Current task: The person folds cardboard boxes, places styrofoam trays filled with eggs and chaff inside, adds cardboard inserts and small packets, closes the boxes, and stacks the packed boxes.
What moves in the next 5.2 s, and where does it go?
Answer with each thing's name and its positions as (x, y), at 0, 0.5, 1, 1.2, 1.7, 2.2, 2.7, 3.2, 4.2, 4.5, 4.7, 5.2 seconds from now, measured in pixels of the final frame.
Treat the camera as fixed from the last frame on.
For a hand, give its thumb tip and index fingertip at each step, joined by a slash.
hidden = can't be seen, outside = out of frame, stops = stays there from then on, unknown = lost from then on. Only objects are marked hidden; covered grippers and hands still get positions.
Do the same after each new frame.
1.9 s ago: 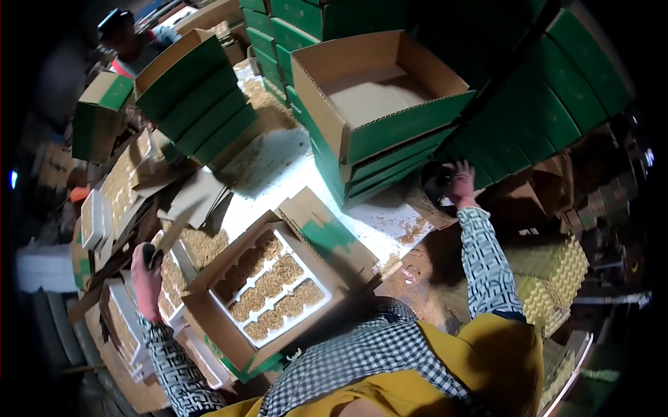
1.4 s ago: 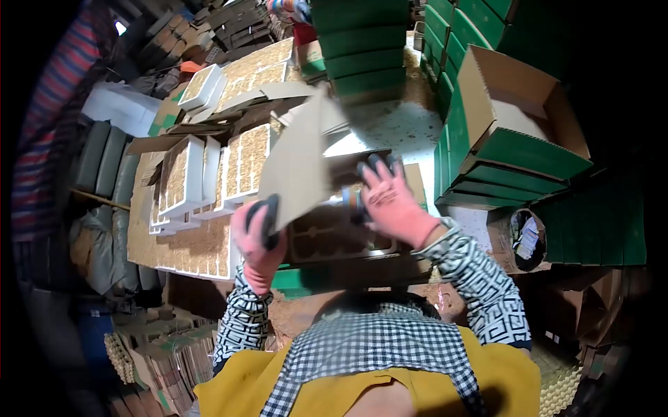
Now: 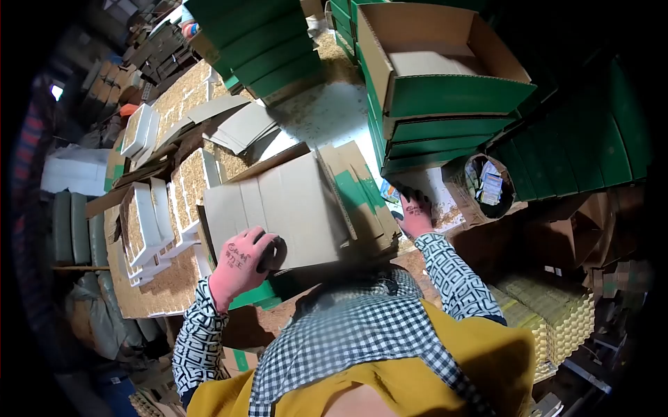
green and brown cardboard box: (280, 224) (280, 224) (280, 224) (266, 225) (268, 236) hidden (436, 29) (438, 38) stops
cardboard insert sheet: (273, 214) (288, 217) (271, 241) (270, 231) (265, 242) hidden hidden hidden hidden hidden hidden hidden
small colourful packets: (389, 193) (514, 176) hidden hidden hidden hidden hidden hidden hidden hidden hidden hidden
green and brown cardboard box: (355, 198) (355, 198) (355, 198) (355, 198) (355, 198) (355, 198) (355, 198) (286, 233) (254, 255) (259, 257) (246, 261) (250, 230)
left hand: (267, 265)/(273, 240) (287, 260)/(287, 227) (261, 264)/(259, 240) (249, 275)/(244, 257) (229, 242)/(223, 234) (381, 120)/(352, 54) (379, 152)/(354, 112) (199, 248)/(191, 252) (199, 268)/(188, 252) (206, 266)/(198, 258) (182, 270)/(189, 252) (167, 245)/(187, 236)
right hand: (402, 208)/(406, 195) (501, 204)/(508, 191) (306, 224)/(299, 206) (326, 199)/(313, 175) (312, 226)/(326, 195) unknown

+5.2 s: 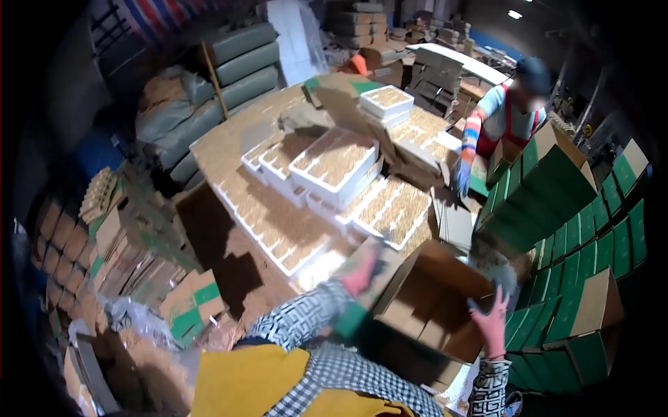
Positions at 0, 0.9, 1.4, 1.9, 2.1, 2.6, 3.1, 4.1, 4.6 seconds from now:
green and brown cardboard box: (433, 311) (422, 340) (422, 340) (430, 309) (431, 309) (439, 322) (439, 322) (439, 322) (421, 316)
white foam tray of chaff: (334, 162) (468, 283) (429, 304) (411, 310) (418, 309) (434, 317) (434, 317) hidden hidden
cardboard insert sheet: hidden (328, 149) (328, 149) (405, 181) (437, 232) (428, 222) (423, 223) (451, 300) (422, 313)
small printed packet: hidden hidden hidden hidden hidden (518, 409) (506, 416) hidden hidden
left hand: (380, 236)/(385, 246) (421, 248)/(425, 242) (385, 201)/(387, 180) (372, 194)/(379, 177) (392, 248)/(400, 229) (395, 259)/(398, 241) (391, 255)/(395, 239) (408, 332)/(420, 331) (401, 322)/(419, 305)
right hand: (478, 308)/(501, 286) (512, 308)/(509, 296) (471, 313)/(491, 299) (462, 307)/(461, 305) (447, 303)/(451, 289) (515, 411)/(527, 408) outside/(516, 412) (465, 335)/(473, 317) (447, 335)/(458, 315)

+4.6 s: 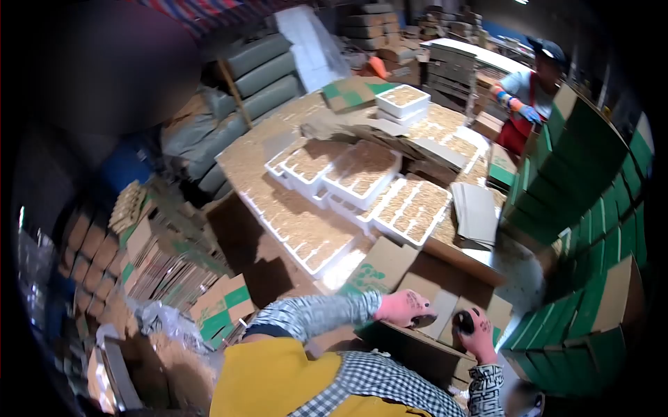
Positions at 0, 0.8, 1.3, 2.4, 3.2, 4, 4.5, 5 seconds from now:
green and brown cardboard box: (438, 311) hidden hidden (627, 311) stops
green and brown cardboard box: (378, 271) (378, 271) (378, 271) (440, 293) (450, 329) (446, 319) (445, 311) (433, 341)
white foam tray of chaff: (413, 211) (413, 211) (413, 211) (413, 211) (413, 211) (413, 211) (420, 197) (488, 276)
left hand: (417, 316)/(435, 299) (607, 332)/(622, 304) (587, 345)/(610, 297) (385, 231)/(383, 218) (405, 328)/(413, 293) (398, 248)/(399, 248) (406, 207)/(400, 210) (449, 260)/(457, 250)

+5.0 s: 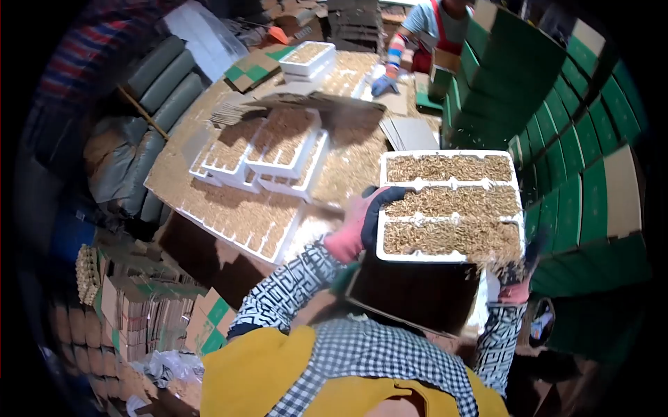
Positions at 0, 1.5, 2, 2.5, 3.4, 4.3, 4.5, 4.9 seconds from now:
green and brown cardboard box: (415, 292) (422, 258) (424, 266) (424, 266) (437, 273) hidden hidden hidden
white foam tray of chaff: (449, 206) (421, 272) (421, 272) (421, 272) hidden hidden hidden hidden
cardboard insert sheet: (411, 134) (413, 146) (415, 150) (426, 175) (437, 284) hidden hidden hidden
small printed packet: hidden hidden (543, 322) (568, 318) hidden hidden hidden hidden
left hand: (400, 204)/(405, 190) (409, 162)/(406, 167) (382, 144)/(386, 139) (392, 168)/(395, 158) (397, 315)/(403, 306) (612, 183)/(602, 147) (603, 255)/(624, 218) (599, 240)/(612, 194)
right hand: (534, 233)/(507, 210) (458, 301)/(479, 286) (547, 331)/(559, 314) (572, 331)/(575, 328) (461, 326)/(459, 298) unknown

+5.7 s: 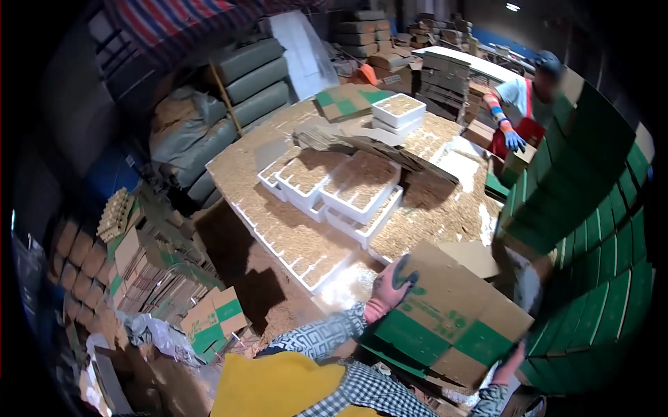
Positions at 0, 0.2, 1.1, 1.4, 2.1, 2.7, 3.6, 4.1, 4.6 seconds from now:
green and brown cardboard box: (451, 318) (446, 323) (476, 344) (463, 336) (469, 329) (461, 334) (454, 334) (448, 333) (447, 335)
white foam tray of chaff: (360, 183) (360, 183) (360, 183) (360, 183) (360, 183) (360, 183) (356, 205) (426, 223) (505, 343)
left hand: (414, 278)/(405, 255) (429, 258)/(431, 245) (450, 361)/(443, 344) (456, 364)/(453, 354) (427, 368)/(441, 340) (418, 313)/(428, 298) (345, 226)/(335, 228) (376, 244)/(392, 240) (433, 306)/(435, 284)
right hand: (521, 337)/(518, 333) (535, 338)/(549, 328) (530, 332)/(543, 304) (501, 295)/(532, 273) (470, 354)/(469, 341) (498, 370)/(504, 350) (493, 328)/(510, 312) (503, 322)/(510, 305) (531, 386)/(538, 371)

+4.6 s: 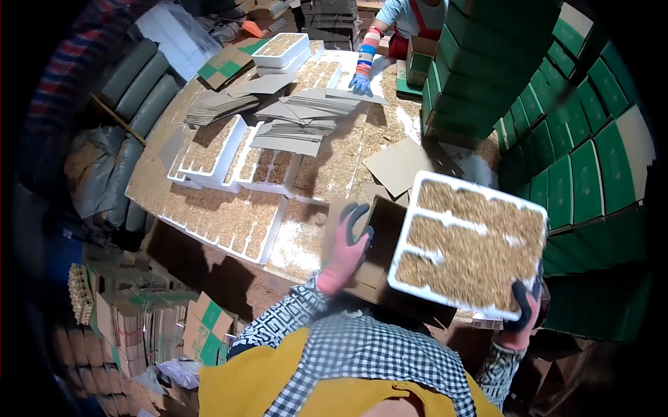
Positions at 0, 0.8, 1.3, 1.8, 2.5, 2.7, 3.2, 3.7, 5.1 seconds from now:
green and brown cardboard box: (402, 266) (402, 266) (402, 266) (402, 266) (402, 266) (402, 266) (402, 266) (404, 252) hidden
white foam tray of chaff: (470, 245) (403, 251) (403, 251) (403, 251) (403, 251) (403, 251) hidden hidden hidden
cardboard insert sheet: (397, 166) (406, 168) (389, 145) (348, 150) (376, 163) (376, 197) (399, 254) (404, 261) hidden
small printed packet: hidden hidden hidden (552, 275) (561, 319) (475, 268) hidden hidden hidden
left hand: (371, 232)/(363, 208) (389, 177)/(379, 147) (343, 159)/(344, 148) (290, 211)/(283, 192) (311, 219)/(309, 199) (334, 231)/(332, 217) (393, 287)/(397, 272) (362, 259)/(345, 232) (613, 223)/(630, 191)
right hand: (519, 286)/(521, 266) (443, 280)/(463, 260) (541, 293)/(547, 291) (555, 288)/(555, 296) (566, 312)/(566, 321) (480, 283)/(490, 266) (421, 279)/(415, 252) (436, 256)/(461, 233) unknown

